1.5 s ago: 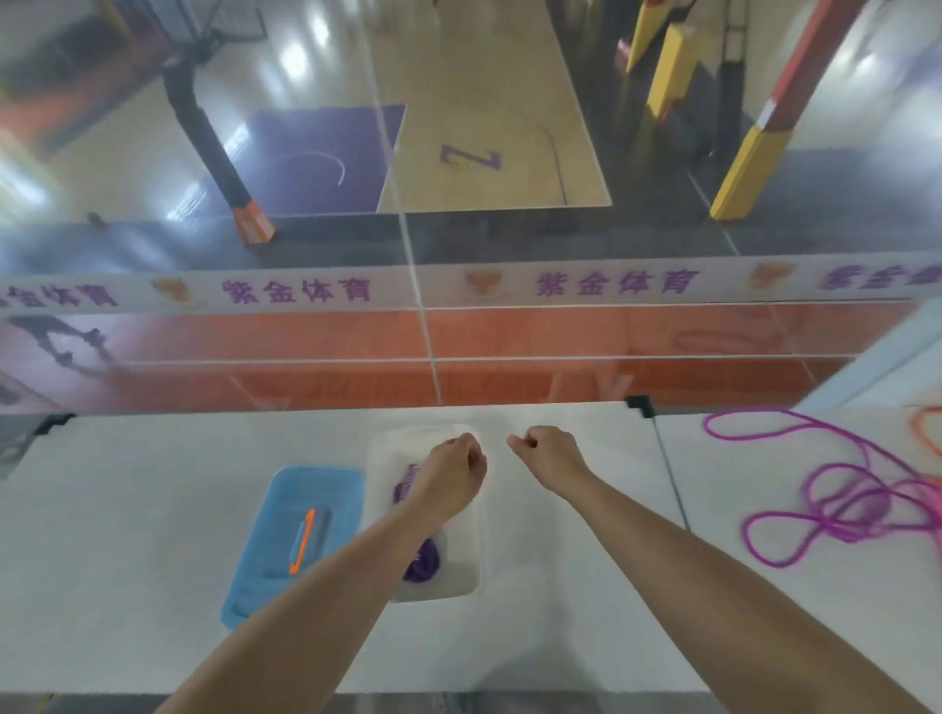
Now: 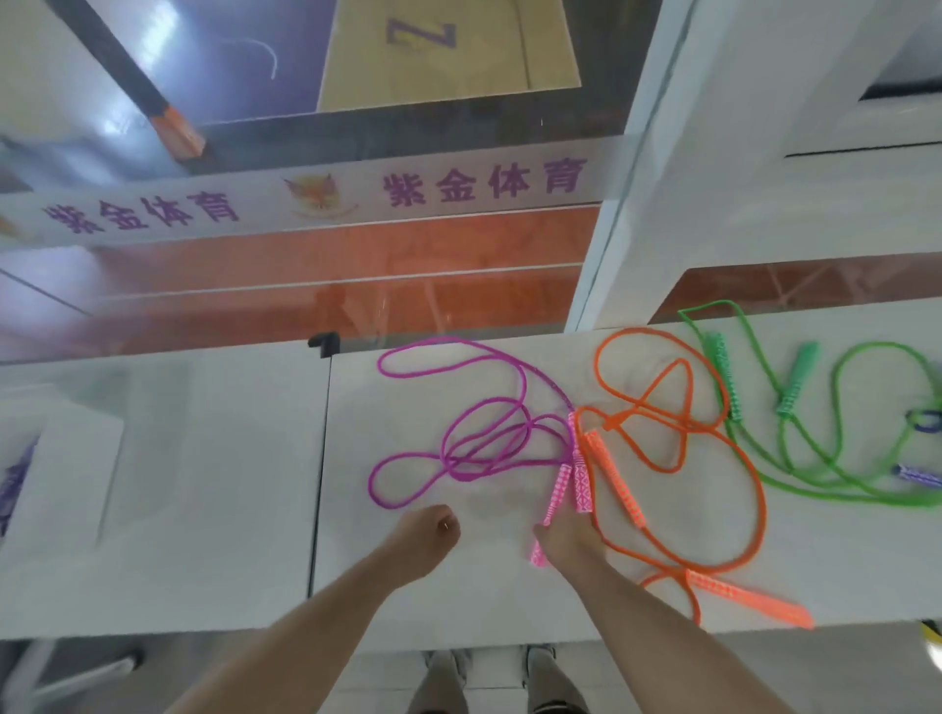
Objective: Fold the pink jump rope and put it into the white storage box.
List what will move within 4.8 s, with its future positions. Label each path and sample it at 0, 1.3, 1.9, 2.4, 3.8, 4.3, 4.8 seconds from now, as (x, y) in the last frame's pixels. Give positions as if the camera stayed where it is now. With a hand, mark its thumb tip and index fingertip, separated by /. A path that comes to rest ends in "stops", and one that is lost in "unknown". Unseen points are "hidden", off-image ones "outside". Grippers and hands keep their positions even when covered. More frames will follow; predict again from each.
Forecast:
pink jump rope: (493, 439) (401, 462) (407, 440) (411, 435) (412, 426) (392, 430) (378, 426)
left hand: (449, 529)/(448, 543) (277, 469)/(289, 475) (226, 402)/(262, 406) (228, 389)/(251, 389) (298, 466)/(305, 495) (333, 433)/(340, 448) (314, 411)/(327, 423)
right hand: (542, 525)/(560, 512) (387, 399)/(381, 422) (325, 459)/(314, 480) (342, 488)/(345, 510) (439, 363)/(445, 376) (361, 436)/(354, 454) (344, 457)/(340, 483)

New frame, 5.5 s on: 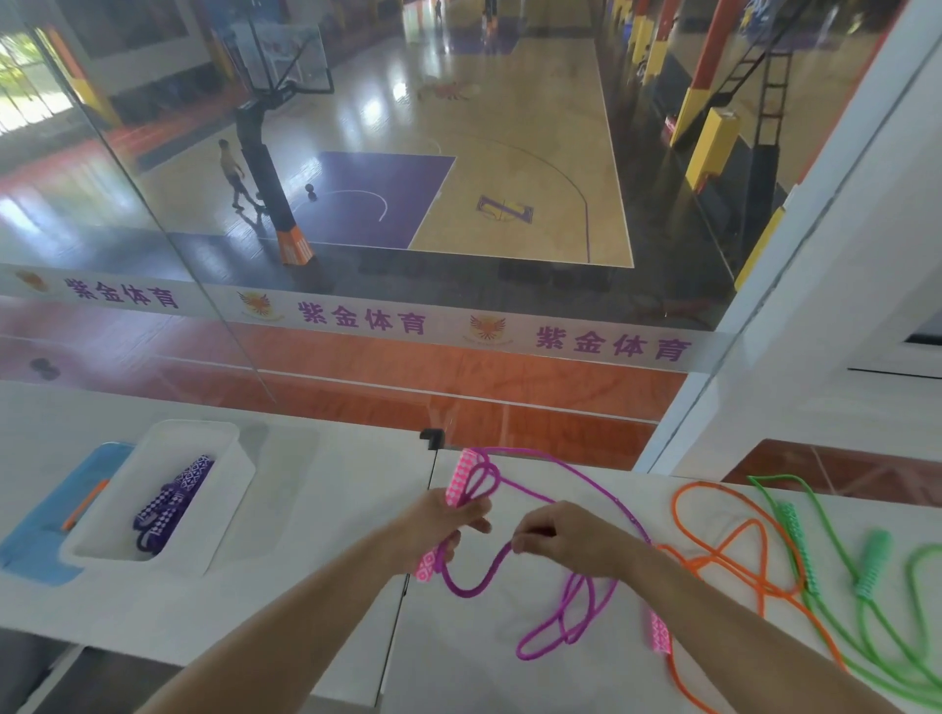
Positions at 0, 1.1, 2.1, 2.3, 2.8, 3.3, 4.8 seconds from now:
pink jump rope: (500, 545) (491, 518) (486, 522) (480, 532) (508, 547) (457, 521) (431, 540)
left hand: (487, 504)/(481, 521) (445, 488)/(448, 507) (425, 457)/(437, 466) (438, 489)/(429, 498) (526, 565)/(514, 554) (439, 523)/(427, 544) (398, 492)/(394, 499)
right hand: (514, 533)/(511, 544) (562, 495)/(552, 507) (522, 532)/(520, 555) (542, 538)/(539, 540) (521, 528)/(526, 520) (569, 506)/(573, 512) (562, 565)/(562, 561)

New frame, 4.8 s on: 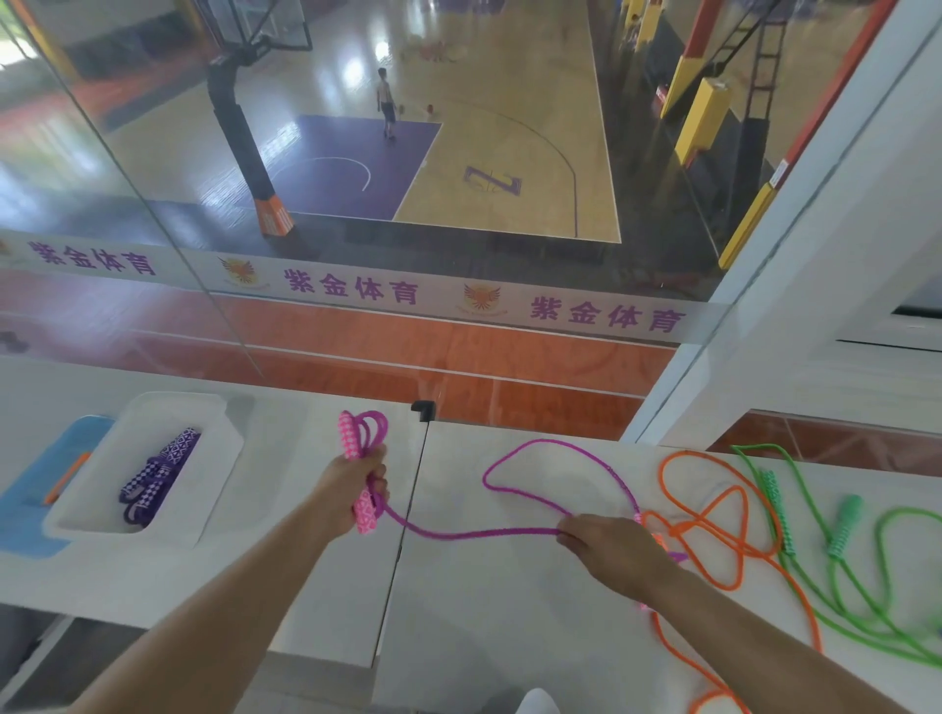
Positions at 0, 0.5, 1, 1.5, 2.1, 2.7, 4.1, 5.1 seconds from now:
pink jump rope: (427, 508) (494, 532) (468, 516) (470, 510) (461, 491) (480, 519) (468, 510) (416, 493)
left hand: (393, 462)/(389, 469) (515, 532)/(499, 535) (477, 531)/(466, 533) (476, 507)/(472, 510) (456, 458)/(461, 466) (493, 493)/(481, 511) (477, 473)/(473, 488) (417, 462)/(418, 465)
right hand: (557, 530)/(556, 526) (514, 477)/(522, 482) (555, 462)/(562, 472) (531, 478)/(530, 493) (510, 513)/(511, 538) (515, 493)/(514, 505) (502, 507)/(491, 515) (533, 536)/(529, 559)

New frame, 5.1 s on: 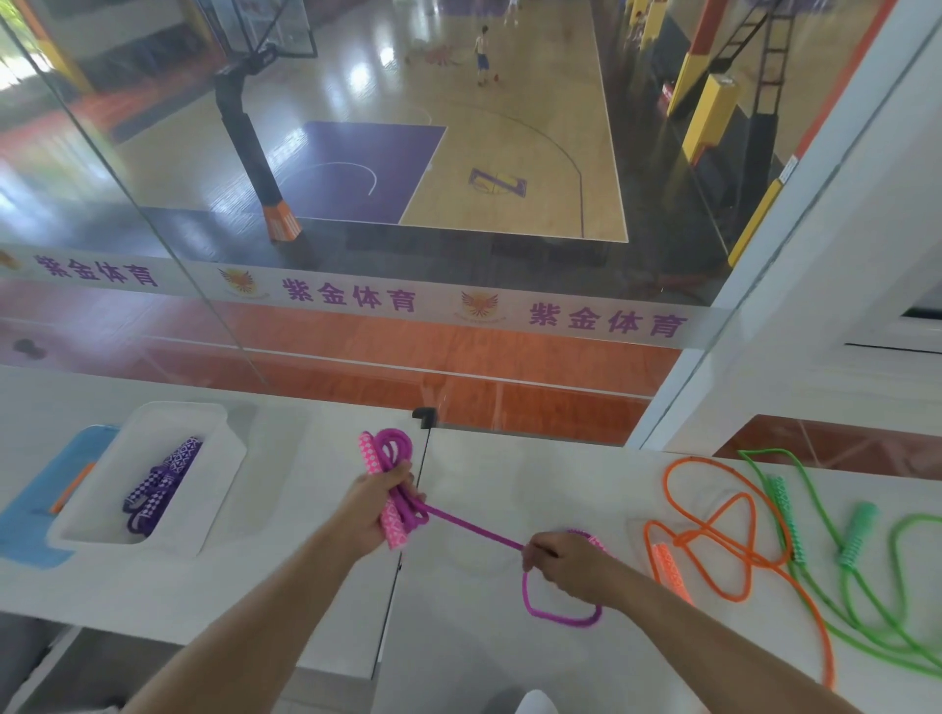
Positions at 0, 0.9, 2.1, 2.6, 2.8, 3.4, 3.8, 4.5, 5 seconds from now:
pink jump rope: (412, 505) (484, 538) (470, 521) (426, 486) (435, 491) (391, 487) (468, 514) (452, 539) (462, 544)
left hand: (414, 473)/(415, 476) (510, 528)/(494, 515) (488, 496)/(481, 500) (425, 449)/(428, 459) (446, 462)/(442, 462) (403, 451)/(400, 452) (497, 490)/(489, 490) (477, 543)/(475, 527) (489, 545)/(485, 533)
right hand: (531, 549)/(527, 573) (492, 478)/(483, 495) (493, 515)/(481, 530) (508, 527)/(499, 546) (495, 526)/(487, 545) (535, 533)/(535, 554) (504, 478)/(499, 498) (509, 499)/(527, 504) (511, 528)/(517, 544)

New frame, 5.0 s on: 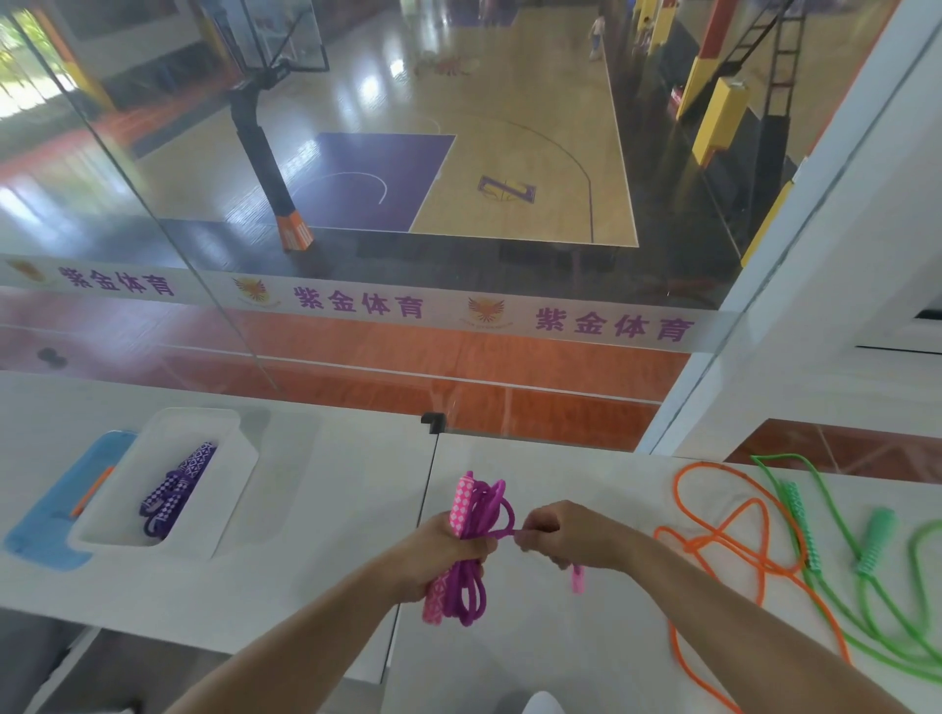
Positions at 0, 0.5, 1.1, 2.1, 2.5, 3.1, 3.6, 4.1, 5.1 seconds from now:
pink jump rope: (468, 548) (453, 534) (456, 519) (513, 532) (471, 495) (483, 544) (506, 486) (513, 546) (542, 534)
left hand: (495, 548)/(491, 537) (474, 520)/(467, 507) (464, 491)/(457, 489) (535, 555)/(533, 543) (489, 497)/(487, 496) (458, 568)/(456, 564) (504, 506)/(503, 501) (480, 547)/(483, 537) (539, 563)/(534, 526)
right hand: (517, 531)/(524, 548) (535, 554)/(538, 573) (505, 546)/(502, 565) (490, 484)/(501, 454) (499, 534)/(487, 544) (533, 511)/(531, 511) (536, 516)/(532, 534) (514, 551)/(515, 543) (517, 504)/(517, 527)

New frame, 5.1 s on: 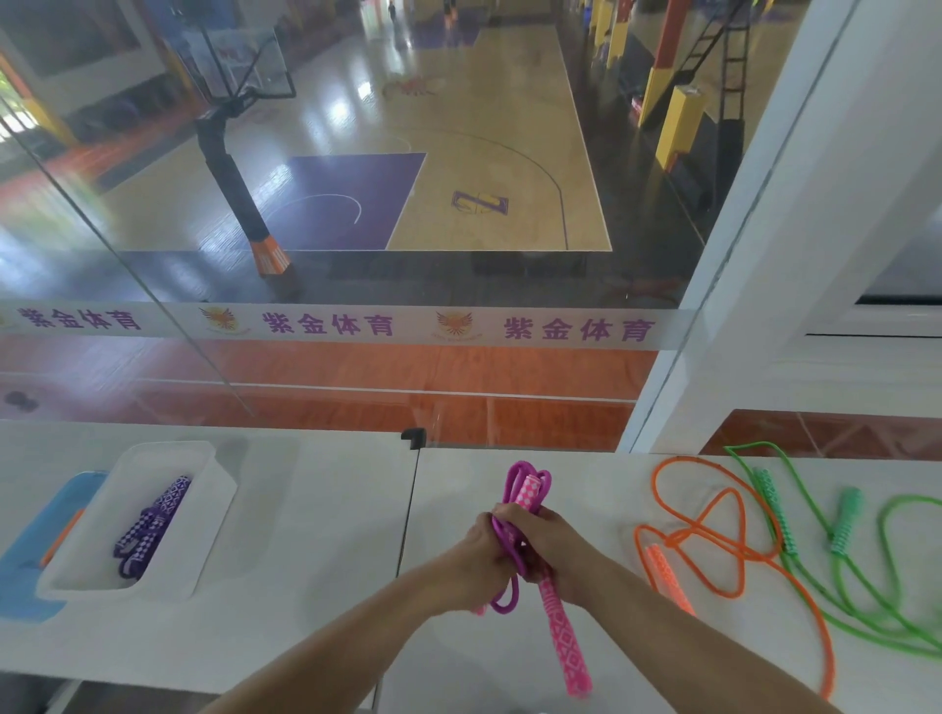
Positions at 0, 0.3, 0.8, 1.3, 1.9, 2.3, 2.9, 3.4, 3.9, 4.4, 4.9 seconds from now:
pink jump rope: (518, 540) (507, 556) (472, 553) (436, 550) (470, 558) (473, 555) (455, 563) (447, 555) stops
left hand: (517, 570)/(512, 533) (519, 541)/(497, 522) (492, 538)/(469, 518) (437, 538)/(440, 546) (465, 532)/(470, 540) (472, 533)/(468, 540) (447, 535)/(449, 552) (436, 526)/(456, 538) (432, 535)/(455, 552) stops
right hand: (491, 512)/(493, 535) (481, 525)/(483, 552) (499, 558)/(508, 582) (525, 559)/(535, 578) (481, 555)/(484, 581) (475, 536)/(473, 571) (479, 559)/(488, 576) (472, 578)/(459, 538) (462, 580)/(475, 531) (465, 577)/(466, 547) (471, 569)/(464, 553)

